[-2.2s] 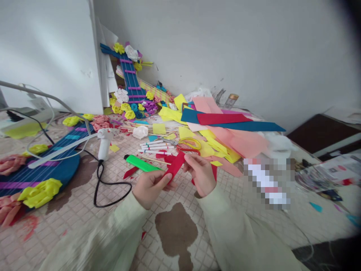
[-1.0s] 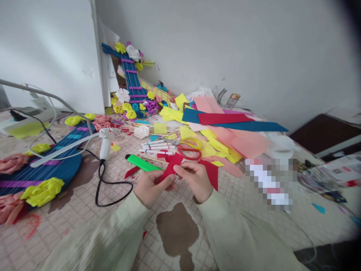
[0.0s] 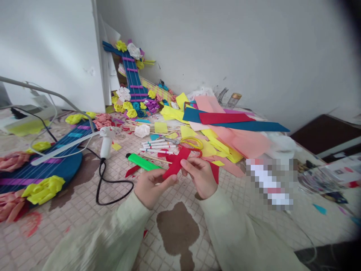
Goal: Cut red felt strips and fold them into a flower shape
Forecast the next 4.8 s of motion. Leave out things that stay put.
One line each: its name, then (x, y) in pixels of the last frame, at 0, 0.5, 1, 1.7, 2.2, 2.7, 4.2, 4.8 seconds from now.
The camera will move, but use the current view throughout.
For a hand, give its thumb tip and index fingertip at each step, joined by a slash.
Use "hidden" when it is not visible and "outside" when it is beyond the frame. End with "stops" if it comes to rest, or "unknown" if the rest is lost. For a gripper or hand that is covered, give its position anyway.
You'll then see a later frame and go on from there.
red felt strip: (177, 163) (181, 164) (185, 186) (167, 158) (165, 160) (167, 159) (177, 170) (170, 161)
left hand: (177, 178)/(176, 182) (170, 171)/(177, 174) (184, 189)/(181, 195) (165, 168)/(165, 170) (167, 168)/(167, 170) (170, 170)/(169, 173) (179, 182)/(177, 189) (174, 173)/(173, 179)
right hand: (183, 162)/(184, 168) (188, 162)/(187, 167) (183, 179)/(176, 176) (174, 173)/(173, 175) (180, 165)/(173, 175) (173, 172)/(173, 175) (192, 154)/(188, 149) (188, 150)/(186, 142)

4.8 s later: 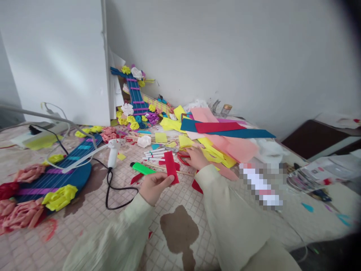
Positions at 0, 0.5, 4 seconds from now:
red felt strip: (171, 167) (162, 158) (168, 131)
red and yellow scissors: (183, 157) (193, 140) (181, 170)
left hand: (175, 177)/(174, 183) (168, 168)/(167, 172) (174, 140)/(173, 142)
right hand: (186, 158)/(184, 150) (196, 145)/(195, 136) (173, 171)/(169, 166)

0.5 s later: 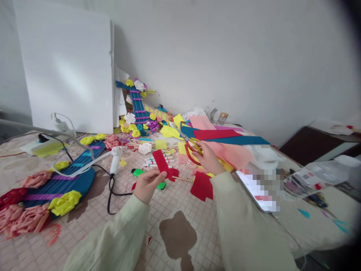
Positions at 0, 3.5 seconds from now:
red felt strip: (162, 164) (167, 139)
red and yellow scissors: (191, 147) (180, 176)
left hand: (167, 173)/(167, 178) (173, 148)/(172, 149)
right hand: (194, 152)/(193, 143) (173, 177)/(169, 172)

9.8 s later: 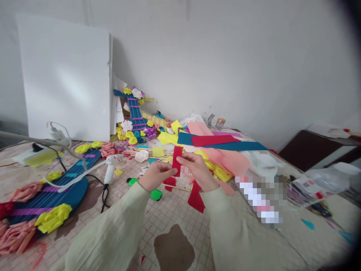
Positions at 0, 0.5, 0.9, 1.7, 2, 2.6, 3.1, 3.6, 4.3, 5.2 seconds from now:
red felt strip: (177, 161) (167, 180) (164, 192) (163, 203) (160, 206) (170, 190) (171, 185) (164, 194) (165, 196) (168, 197)
left hand: (178, 170)/(175, 177) (166, 177)/(167, 179) (165, 188)/(165, 192) (164, 198)/(165, 199) (162, 197)/(163, 198) (160, 196)/(160, 200) (165, 198)/(164, 192) (160, 198)/(158, 205) (161, 197)/(158, 207) (164, 198)/(160, 209)
right hand: (178, 159)/(177, 160) (169, 182)/(166, 184) (168, 186)/(167, 190) (166, 189)/(165, 193) (164, 191)/(164, 194) (177, 178)/(177, 179) (181, 174)/(181, 178) (164, 202)/(160, 189) (164, 200)/(159, 193) (168, 192)/(163, 195)

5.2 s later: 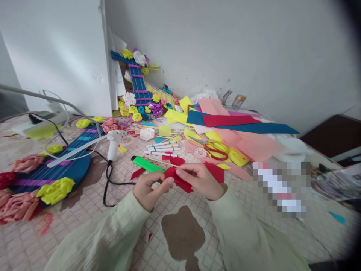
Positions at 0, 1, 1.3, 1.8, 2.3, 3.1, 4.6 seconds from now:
red felt strip: (178, 179) (169, 187) (170, 190) (169, 192) (169, 191) (167, 185) (166, 187)
left hand: (173, 180)/(168, 192) (172, 178)/(170, 175) (170, 177)/(172, 178) (167, 177)/(170, 179) (169, 178)/(171, 181) (167, 177)/(169, 179) (172, 180)/(170, 183)

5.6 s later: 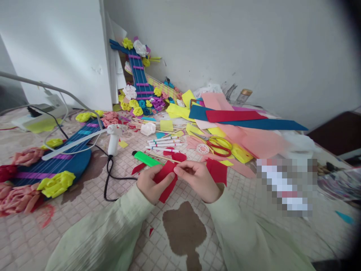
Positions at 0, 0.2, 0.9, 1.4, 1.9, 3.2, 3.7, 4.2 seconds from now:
red felt strip: (167, 181) (166, 180) (163, 177) (165, 179) (168, 180) (175, 187) stops
left hand: (174, 175)/(169, 179) (173, 174)/(169, 178) (169, 168)/(164, 173) (171, 170)/(168, 173) (173, 172)/(170, 172) (171, 175)/(172, 169) stops

